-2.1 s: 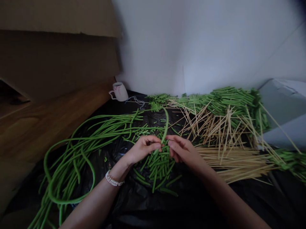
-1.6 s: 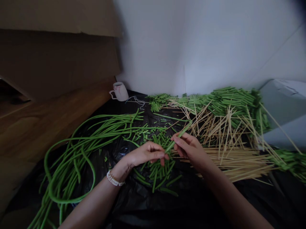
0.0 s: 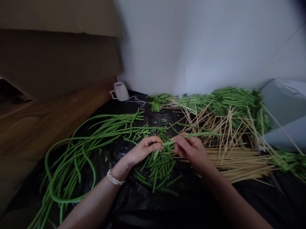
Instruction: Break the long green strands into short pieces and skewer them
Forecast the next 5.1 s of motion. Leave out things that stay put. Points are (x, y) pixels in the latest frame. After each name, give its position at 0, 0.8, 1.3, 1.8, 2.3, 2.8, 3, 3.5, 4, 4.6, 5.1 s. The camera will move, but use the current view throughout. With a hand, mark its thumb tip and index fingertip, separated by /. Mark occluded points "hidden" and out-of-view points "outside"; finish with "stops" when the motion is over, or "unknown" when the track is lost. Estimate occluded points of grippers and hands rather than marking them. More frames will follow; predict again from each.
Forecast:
long green bean: (189, 135) (183, 137) (185, 138) (190, 157) (182, 143) (180, 140) (185, 139) (190, 161) (187, 144) (181, 139) (197, 144)
handful of short green bean pieces: (156, 155) (157, 154) (157, 154) (156, 145) (154, 157) (155, 157) (157, 156) (155, 145) (152, 155) (155, 153) (155, 150)
left hand: (163, 146)/(162, 150) (166, 155)/(166, 158) (164, 146)/(162, 145) (157, 137)/(156, 137) (165, 149)/(166, 153) (167, 154)/(166, 157) (165, 147)/(164, 148) (158, 137)/(157, 139) (163, 143)/(163, 150) (165, 155)/(166, 157) (160, 141)/(160, 142)
right hand: (175, 138)/(171, 143) (172, 140)/(174, 145) (172, 139)/(169, 139) (163, 152)/(158, 143) (166, 147)/(166, 149) (168, 143)/(170, 148) (171, 141)/(168, 143) (157, 160)/(153, 142) (164, 149)/(168, 161) (166, 147)/(168, 152) (167, 146)/(163, 142)

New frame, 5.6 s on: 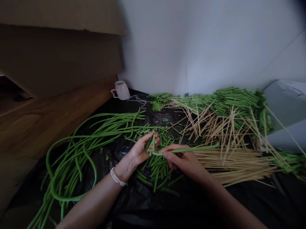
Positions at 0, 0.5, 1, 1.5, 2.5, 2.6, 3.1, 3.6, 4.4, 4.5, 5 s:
long green bean: (186, 150) (189, 138) (180, 141) (198, 148) (187, 145) (185, 145) (175, 144) (185, 145) (174, 149) (172, 148) (170, 141)
handful of short green bean pieces: (151, 144) (154, 159) (150, 160) (154, 154) (151, 146) (153, 151) (153, 159) (153, 154) (151, 158) (152, 156) (154, 153)
left hand: (156, 132)/(158, 139) (167, 150)/(163, 157) (166, 149)/(168, 157) (164, 141)/(162, 145) (157, 131)/(157, 142) (162, 136)/(163, 144) (168, 151)/(171, 169) (165, 139)/(164, 152) (164, 140)/(167, 145) (168, 148)/(167, 150) (166, 144)/(163, 147)
right hand: (164, 153)/(159, 155) (171, 144)/(173, 146) (170, 145)/(170, 151) (171, 144)/(170, 145) (172, 143)/(171, 148) (169, 147)/(169, 150) (176, 140)/(176, 142) (171, 143)/(169, 143) (166, 150)/(167, 152) (167, 148)/(169, 149) (174, 140)/(172, 142)

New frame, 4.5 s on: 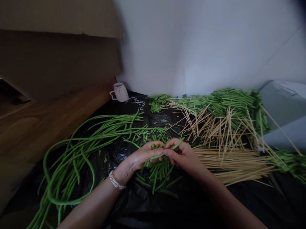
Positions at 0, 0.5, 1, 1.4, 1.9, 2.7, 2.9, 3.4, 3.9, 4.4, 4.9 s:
long green bean: (170, 149) (168, 142) hidden hidden hidden hidden hidden hidden hidden hidden hidden
handful of short green bean pieces: (150, 158) (152, 155) (146, 149) (156, 148) (158, 152) (153, 164) (148, 168) (159, 160) stops
left hand: (166, 149)/(165, 151) (164, 145)/(161, 149) (154, 135)/(154, 138) (163, 149)/(161, 153) (168, 160)/(164, 160) (162, 158)/(161, 161) (154, 167)/(155, 170) (156, 135)/(157, 136) (165, 165)/(174, 149) (156, 138)/(158, 134) (154, 135)/(155, 133)
right hand: (165, 149)/(167, 150) (172, 142)/(170, 144) unknown

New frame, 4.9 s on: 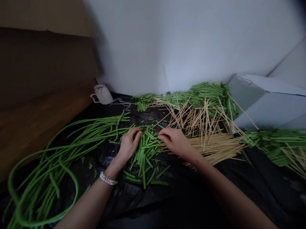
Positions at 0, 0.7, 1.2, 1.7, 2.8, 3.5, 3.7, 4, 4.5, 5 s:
pile of bamboo skewers: (212, 148) (212, 148) (207, 149) (205, 149) (207, 152) stops
right hand: (160, 137)/(159, 139) (198, 162)/(197, 163) (187, 145)/(184, 146) (209, 155)/(203, 157) (205, 152)/(199, 154) (203, 147)/(203, 150) (204, 147)/(205, 148) (201, 151)/(201, 154) (201, 148)/(200, 150) (200, 146)/(195, 147)

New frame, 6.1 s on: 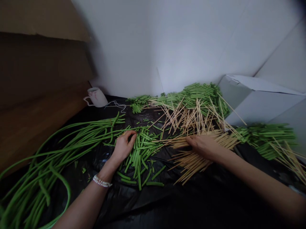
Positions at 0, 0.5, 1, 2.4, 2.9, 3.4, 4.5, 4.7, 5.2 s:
right hand: (194, 143)/(191, 144) (191, 145)/(188, 146) (206, 161)/(197, 162) (199, 143)/(197, 146) unknown

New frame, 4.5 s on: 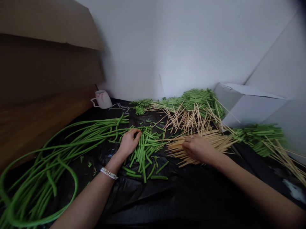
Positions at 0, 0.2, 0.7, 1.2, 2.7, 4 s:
single bamboo skewer: hidden hidden hidden hidden (180, 138) (173, 148)
short green bean piece: hidden hidden hidden hidden (146, 142) (150, 134)
left hand: (140, 133)/(141, 133) (140, 133)/(141, 133) (140, 132)/(141, 133) (140, 133)/(141, 133) (151, 145)/(150, 144) (151, 134)/(153, 135)
right hand: (187, 147)/(188, 149) (191, 145)/(191, 147) (191, 145)/(192, 147) (191, 140)/(193, 143) (168, 142)/(161, 137) (165, 146)/(159, 139)

